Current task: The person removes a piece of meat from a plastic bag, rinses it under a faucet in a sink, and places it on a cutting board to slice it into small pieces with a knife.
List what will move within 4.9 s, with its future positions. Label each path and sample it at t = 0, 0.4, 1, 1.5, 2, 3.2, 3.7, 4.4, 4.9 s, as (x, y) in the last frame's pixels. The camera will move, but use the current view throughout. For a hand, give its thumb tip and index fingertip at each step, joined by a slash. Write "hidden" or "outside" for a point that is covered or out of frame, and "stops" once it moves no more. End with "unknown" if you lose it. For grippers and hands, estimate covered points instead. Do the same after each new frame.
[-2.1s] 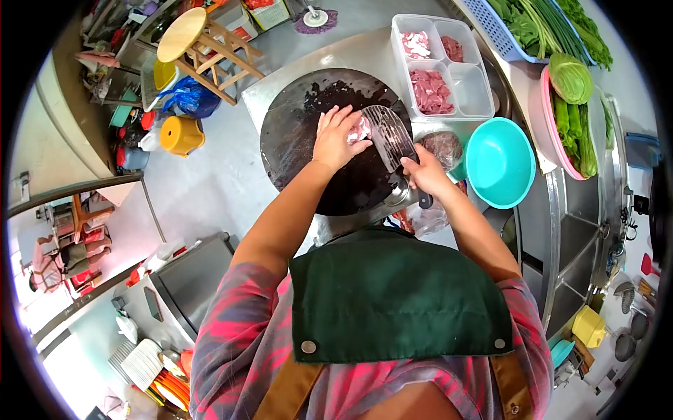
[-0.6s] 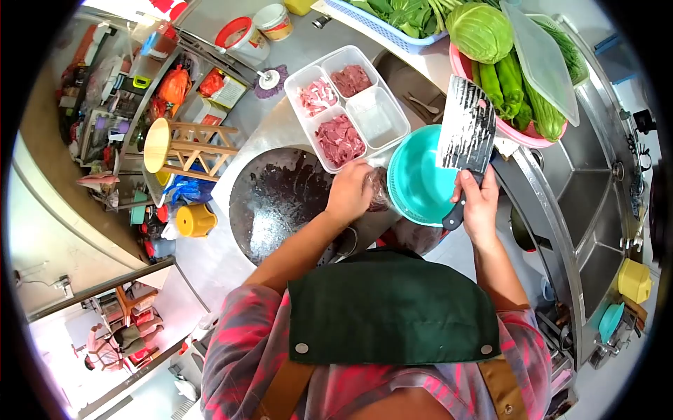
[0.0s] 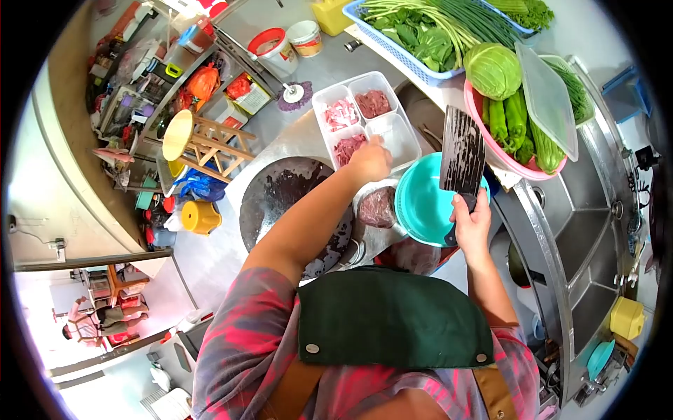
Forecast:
cleaver with black handle: (463, 157) (468, 161) (460, 151) (467, 157) (466, 157) (476, 166) (374, 144) (424, 118) (482, 178)
empty small clear plastic tub: (393, 140) (392, 124) (286, 169) (287, 168) (372, 131) (346, 119) (273, 160) (347, 149) (369, 151)
small plastic tub of red meat slices: (348, 149) (348, 149) (348, 149) (348, 149) hidden hidden (358, 156) (405, 134) (405, 134)
left hand: (385, 169)/(389, 162) (389, 163)/(389, 157) (294, 193)/(291, 191) (305, 191)/(301, 182) (370, 170)/(378, 164) (370, 153)/(368, 154) (291, 177)/(286, 174) (352, 175)/(347, 170) (388, 204)/(392, 179)
right hand: (456, 195)/(461, 191) (463, 197)/(465, 191) (454, 188)/(459, 187) (461, 194)/(465, 188) (461, 195)/(465, 191) (469, 206)/(474, 201) (398, 160)/(395, 150) (436, 132)/(442, 121) (485, 216)/(495, 210)

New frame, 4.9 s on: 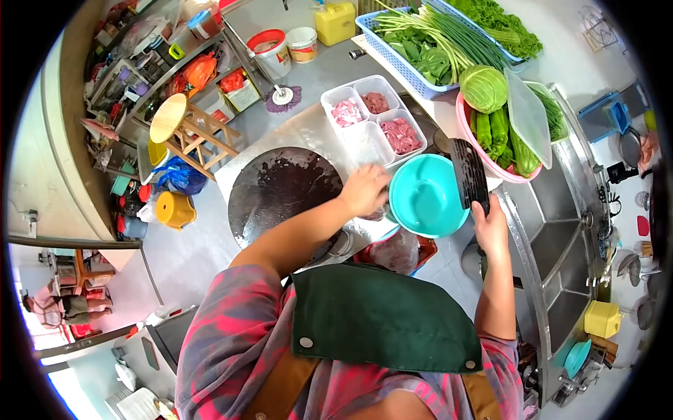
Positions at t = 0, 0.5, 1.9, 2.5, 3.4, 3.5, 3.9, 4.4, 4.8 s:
cleaver with black handle: (470, 174) (460, 175) (301, 205) stops
large dark red piece of meat: (376, 207) (380, 203) (403, 284) (552, 321) (565, 294) (568, 292) (560, 289) (544, 278) (546, 280)
clear plastic meat bag: (376, 207) (381, 203) (408, 283) (549, 326) (570, 291) (573, 289) (564, 285) (547, 277) (548, 275)
left hand: (384, 195)/(390, 172) (379, 223)/(373, 186) (399, 301)/(405, 273) (551, 336)/(562, 324) (578, 291)/(579, 289) (582, 285)/(582, 283) (578, 284)/(576, 285) (558, 273)/(556, 276) (553, 281)/(552, 283)
right hand: (474, 204)/(482, 201) (460, 211)/(466, 208) (440, 303)/(437, 304) (558, 343)/(557, 342) (573, 295)/(576, 288) (575, 295)/(577, 286) (570, 281)/(569, 277) (562, 281)/(560, 279) (556, 292)/(554, 288)

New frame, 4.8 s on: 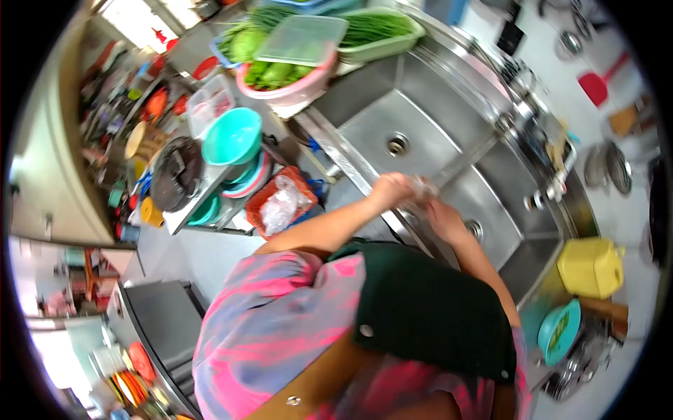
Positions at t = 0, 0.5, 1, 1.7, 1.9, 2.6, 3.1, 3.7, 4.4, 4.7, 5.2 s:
large dark red piece of meat: (419, 198) (405, 192) (422, 205) (468, 210) (472, 214) (474, 211) (474, 204) (471, 198) (483, 218) (493, 221) (505, 233)
clear plastic meat bag: (421, 192) (404, 199) (413, 209) (460, 207) (467, 210) (470, 214) (470, 207) (471, 202) (479, 209) (472, 172) (308, 151)
left hand: (411, 192)/(406, 193) (396, 199)/(396, 196) (400, 178)/(408, 190) (468, 205)/(470, 195) (472, 210)/(475, 195) (477, 207)/(476, 183) (472, 193)/(470, 177) (467, 187)/(463, 170) (482, 189)/(486, 184) (464, 147)/(470, 151) (283, 138)/(295, 131)
right hand: (426, 208)/(428, 206) (415, 197)/(411, 193) (423, 223)/(435, 197) (503, 207)/(501, 196) (484, 206)/(486, 197) (493, 208)/(489, 207) (495, 218)/(498, 214) (491, 220)/(497, 213) (486, 217)/(489, 201) (495, 227)/(500, 211) (505, 235)/(507, 229)

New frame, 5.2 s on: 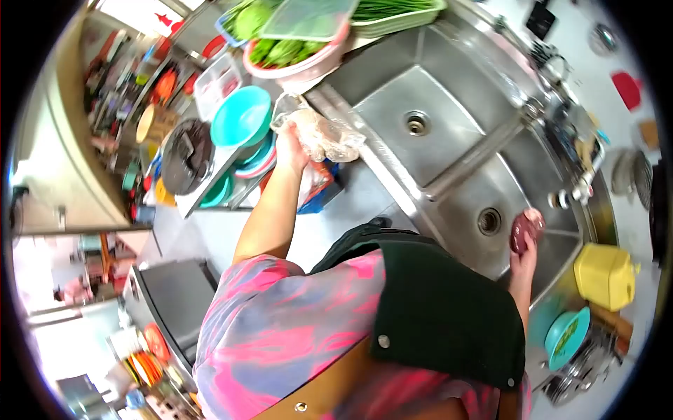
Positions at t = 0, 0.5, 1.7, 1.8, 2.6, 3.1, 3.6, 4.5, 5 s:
large dark red piece of meat: (526, 230) (527, 233) (520, 199) (521, 199) (516, 194) (513, 204) (521, 205) (512, 203) (511, 213)
clear plastic meat bag: (321, 133) (296, 174) hidden hidden (334, 179) stops
left hand: (292, 120)/(305, 112) (285, 175)/(270, 174) (545, 170)/(539, 165) (532, 190)/(522, 189) (522, 201)/(516, 185) (517, 200)/(519, 193) (522, 192)/(524, 203) (518, 194)/(515, 195) (521, 201)/(518, 195)
right hand: (526, 233)/(528, 226) (530, 232)/(528, 232) (527, 199)/(526, 195) (526, 196)/(523, 195) (524, 189)/(527, 188) (527, 193)/(526, 200) (532, 215)/(534, 215) (522, 188)/(523, 189) (527, 198)/(518, 200)

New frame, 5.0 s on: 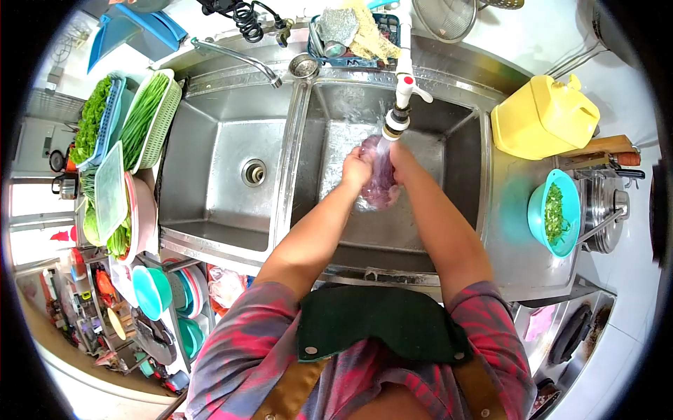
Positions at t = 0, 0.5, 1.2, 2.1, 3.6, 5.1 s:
large dark red piece of meat: (379, 171) (367, 151) (359, 144) (362, 147) (325, 166) (376, 224)
left hand: (373, 156)/(368, 150) (375, 137)/(376, 149) (347, 128)/(353, 132) (363, 146)/(361, 137) (327, 189)/(312, 168) (218, 238)/(206, 222)
right hand: (383, 140)/(380, 149) (379, 164)/(380, 149) (382, 140)/(375, 140) (381, 146)/(377, 145) (394, 123)/(408, 98) (372, 223)/(378, 215)

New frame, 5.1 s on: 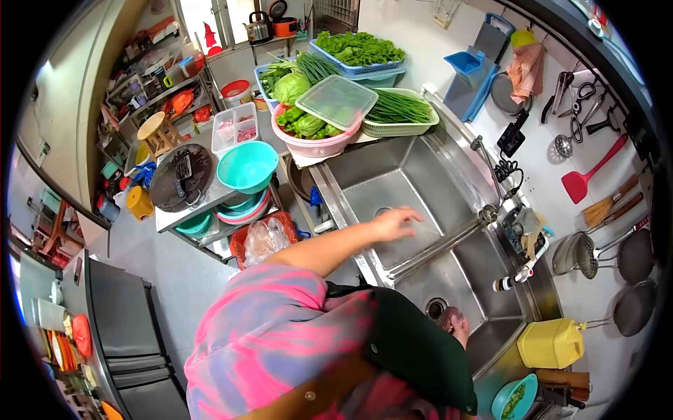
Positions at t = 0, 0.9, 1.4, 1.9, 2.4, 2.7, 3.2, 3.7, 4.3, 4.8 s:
cleaver with black handle: (183, 171) (183, 171) (183, 171) (183, 171) (183, 171) (183, 171) (183, 166) (195, 171) (165, 177) (162, 173)
large dark red piece of meat: (450, 319) (449, 316) (455, 318) (341, 254) (208, 164) (168, 157) (168, 165) (171, 167) (169, 194) (172, 200)
left hand: (413, 235)/(418, 221) (375, 212)/(373, 210) (342, 229)/(340, 226) (188, 250)/(185, 246) (133, 283)/(133, 284) (123, 267)/(123, 268) (146, 199)/(146, 198) (163, 182)/(162, 178) (161, 186)/(159, 183) (161, 185)/(160, 185)
right hand: (453, 316)/(455, 315) (458, 318)/(460, 316) (453, 315)/(455, 314) (407, 246)/(401, 251) (197, 165)/(204, 157) (164, 162)/(167, 153) (176, 187)/(178, 169) (194, 184)/(199, 169) (164, 181)/(170, 179) (161, 178)/(167, 177)

